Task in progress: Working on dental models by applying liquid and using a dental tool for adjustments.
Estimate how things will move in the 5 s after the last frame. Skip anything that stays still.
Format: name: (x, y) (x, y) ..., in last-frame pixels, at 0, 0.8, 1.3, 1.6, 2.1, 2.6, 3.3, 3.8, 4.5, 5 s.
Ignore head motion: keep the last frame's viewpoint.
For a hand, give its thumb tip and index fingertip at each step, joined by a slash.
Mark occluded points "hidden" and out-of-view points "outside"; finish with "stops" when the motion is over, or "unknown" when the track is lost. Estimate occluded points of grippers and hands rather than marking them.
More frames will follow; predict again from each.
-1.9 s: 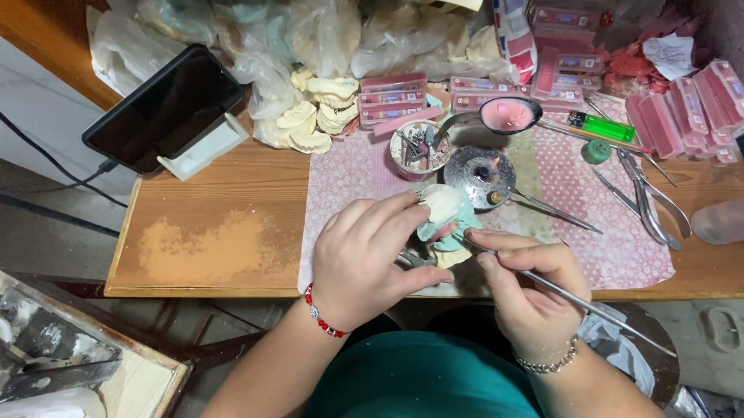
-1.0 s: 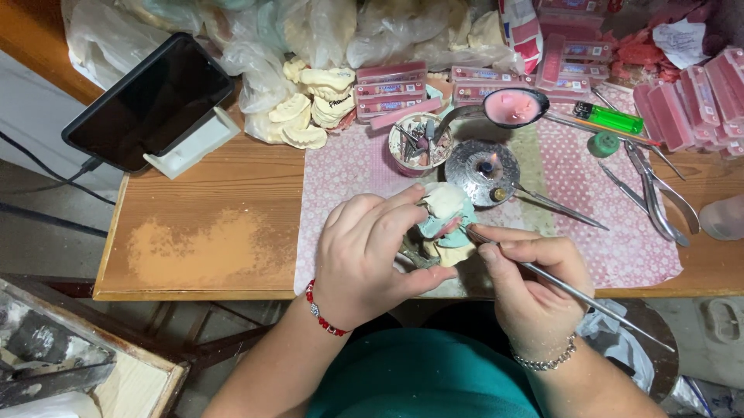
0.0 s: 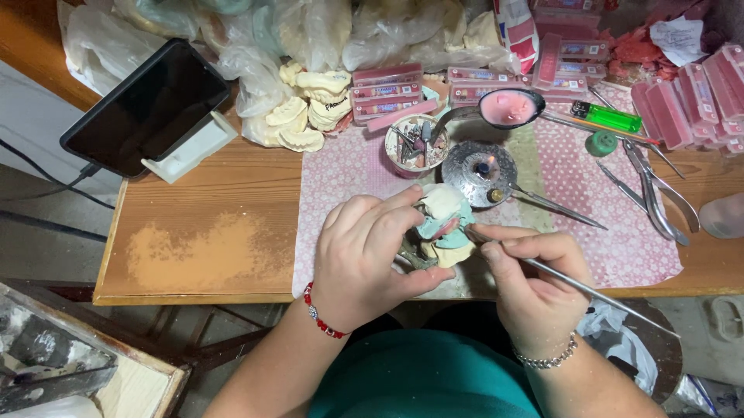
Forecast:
long metal wax carving tool: (572, 283) (577, 273) (582, 262) (587, 256) (590, 250) (587, 246) (563, 292) (558, 304) (580, 258) (561, 236)
right hand: (488, 248)/(510, 254) (492, 240)/(510, 246) (496, 233)/(512, 240) (495, 233)/(511, 239) (497, 228)/(515, 232) (495, 228)/(514, 232) (481, 249)/(504, 258) (475, 255)/(492, 265) (487, 239)/(513, 242) (498, 236)/(523, 230)

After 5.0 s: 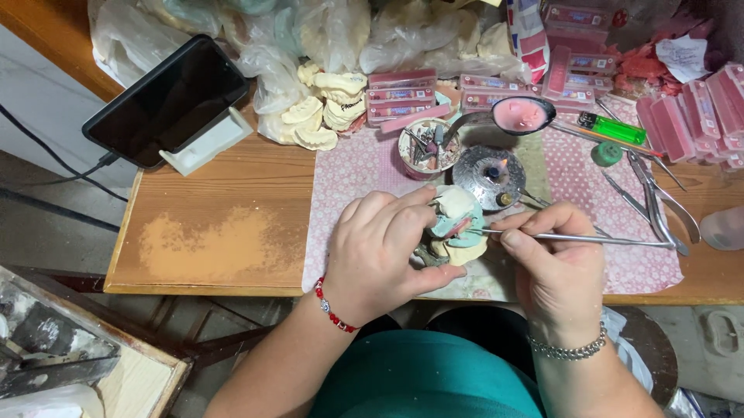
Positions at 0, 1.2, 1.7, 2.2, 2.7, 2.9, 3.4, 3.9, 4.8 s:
metal articulator with teal dental casts: (451, 228) (451, 228) (454, 229) (455, 234) (455, 232) (456, 232) (458, 250) (463, 256) (453, 271)
long metal wax carving tool: (572, 238) (589, 251) (665, 177) (655, 37) (624, 151) (615, 182) (588, 199) stops
translucent plastic alcohol torch bottle: (724, 229) (724, 229) (724, 229) (724, 229) (724, 229) (724, 229) outside (621, 291) (575, 330)
left hand: (468, 269)/(427, 222) (468, 267)/(425, 224) (465, 269)/(423, 226) (470, 278)/(431, 217) (457, 262)/(431, 212) (452, 262)/(428, 227) (446, 297)/(425, 232) (433, 288)/(463, 206) (424, 297)/(459, 221)
right hand: (507, 238)/(531, 233) (495, 242)/(517, 244) (579, 169)/(618, 167) (567, 90)/(586, 81) (663, 129)/(673, 116) (623, 195)/(630, 186) (740, 231)/outside (565, 301)/(593, 246) (516, 327)/(530, 261)

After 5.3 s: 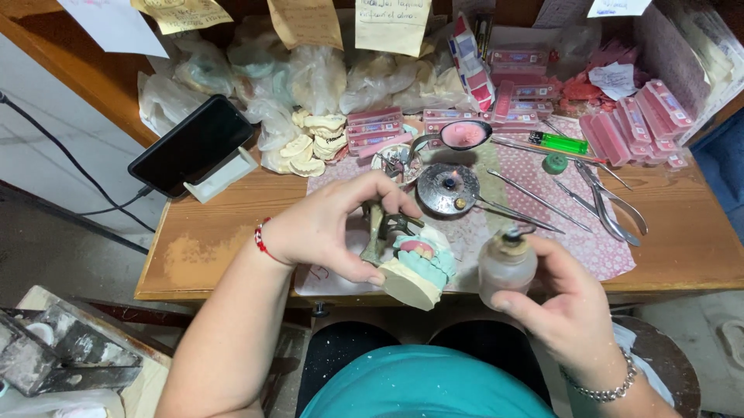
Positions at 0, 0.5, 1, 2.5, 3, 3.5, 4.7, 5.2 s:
metal articulator with teal dental casts: (409, 255) (425, 244) (422, 250) (396, 264) (368, 274) (96, 339) (172, 388) (384, 318)
translucent plastic alcohol torch bottle: (507, 267) (487, 290) (496, 284) (537, 262) hidden hidden hidden hidden
left hand: (384, 282)/(388, 215) (404, 280)/(383, 226) (393, 287)/(410, 202) (398, 304)/(384, 226) (353, 257)/(348, 228) (163, 352)/(40, 332) outside/(119, 371) (339, 328)/(356, 275)
right hand: (495, 299)/(511, 246) (509, 297)/(467, 257) (517, 301)/(480, 254) (532, 291)/(550, 239) unknown

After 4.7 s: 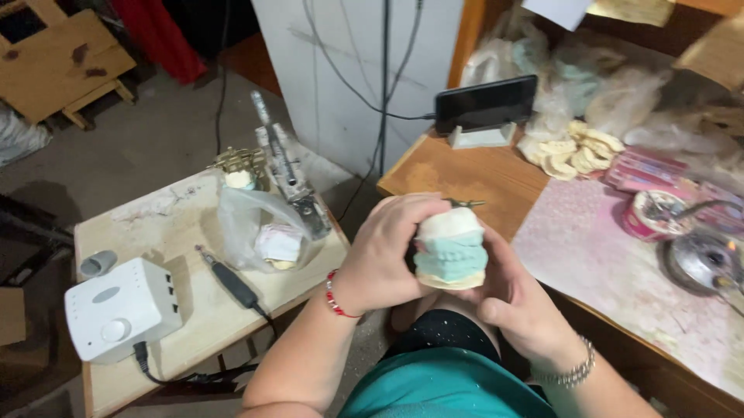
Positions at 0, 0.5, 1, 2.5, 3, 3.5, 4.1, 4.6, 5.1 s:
metal articulator with teal dental casts: (449, 245) (627, 309) (656, 309) (690, 312) (683, 311) (659, 306) (652, 309) (631, 304) (621, 308)
translucent plastic alcohol torch bottle: hidden hidden hidden outside outside (735, 322) (720, 329) (733, 328) (730, 329)
left hand: (460, 278)/(446, 209) (578, 291)/(656, 256) (663, 284)/(643, 236) (706, 269)/(710, 264) (711, 265)/(695, 278) (683, 263)/(648, 274) (677, 266)/(657, 280) (667, 274)/(673, 278) (660, 280)/(663, 288)
right hand: (471, 306)/(467, 220) (656, 349)/(622, 285) outside/(675, 318) outside outside (702, 338)/outside (690, 348)/outside (708, 345)/outside (706, 345)/outside

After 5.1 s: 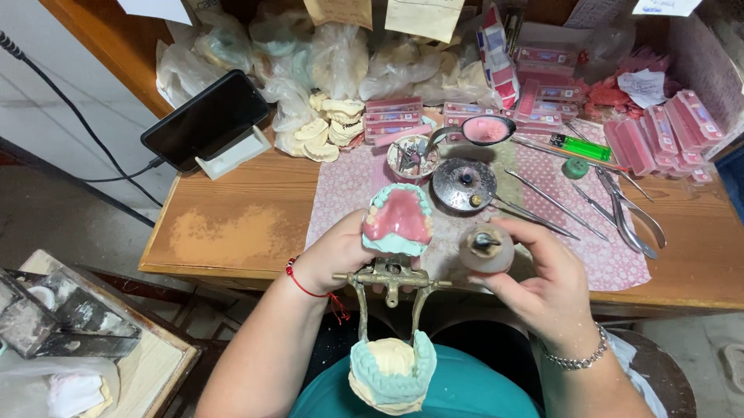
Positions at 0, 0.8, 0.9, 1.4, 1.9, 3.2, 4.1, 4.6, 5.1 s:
metal articulator with teal dental casts: (393, 288) (380, 237) (364, 228) (368, 196) (374, 183) (330, 171) (345, 178) (364, 190) (376, 194)
translucent plastic alcohol torch bottle: (486, 250) (549, 238) (546, 239) (399, 275) (401, 271) (364, 269) (399, 264) (392, 265) (439, 259)
left hand: (407, 247)/(423, 243) (356, 210)/(370, 218) (343, 204)/(357, 210) (368, 219)/(331, 157) (378, 205)/(337, 146) (345, 192)/(303, 152) (329, 183)/(309, 156) (378, 215)/(327, 165) (383, 232)/(342, 177)
right hand: (477, 274)/(496, 227) (528, 268)/(570, 224) (529, 269)/(567, 221) (395, 315)/(408, 246) (392, 305)/(407, 245) (355, 302)/(372, 247) (392, 301)/(409, 234) (386, 310)/(400, 235) (437, 294)/(454, 227)

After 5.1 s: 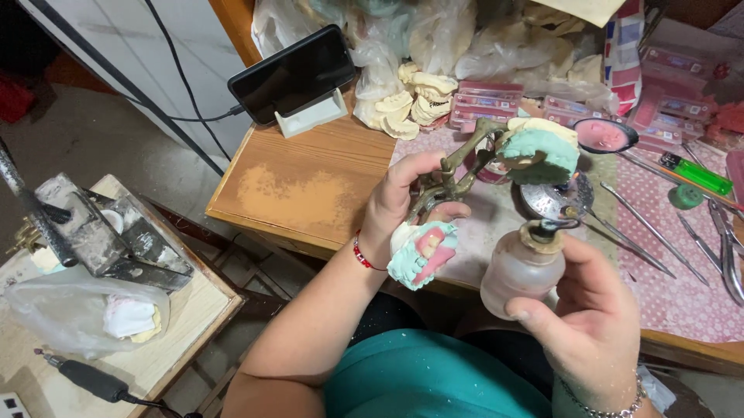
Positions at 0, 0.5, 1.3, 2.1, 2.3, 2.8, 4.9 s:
metal articulator with teal dental casts: (465, 186) (431, 166) (438, 167) (428, 162) (416, 153) (408, 154) (418, 164)
translucent plastic alcohol torch bottle: (523, 269) (501, 261) (462, 264) (454, 274) (476, 266) (503, 257) hidden
left hand: (460, 227)/(434, 162) (428, 175)/(393, 131) (453, 202)/(401, 134) (388, 143)/(387, 132) (393, 155)/(379, 127) (383, 161)/(370, 132) (416, 170)/(408, 139)
right hand: (514, 307)/(546, 238) (488, 296)/(517, 241) (451, 306)/(476, 239) (444, 307)/(469, 249) (462, 302)/(498, 241) (488, 291)/(537, 238) unknown

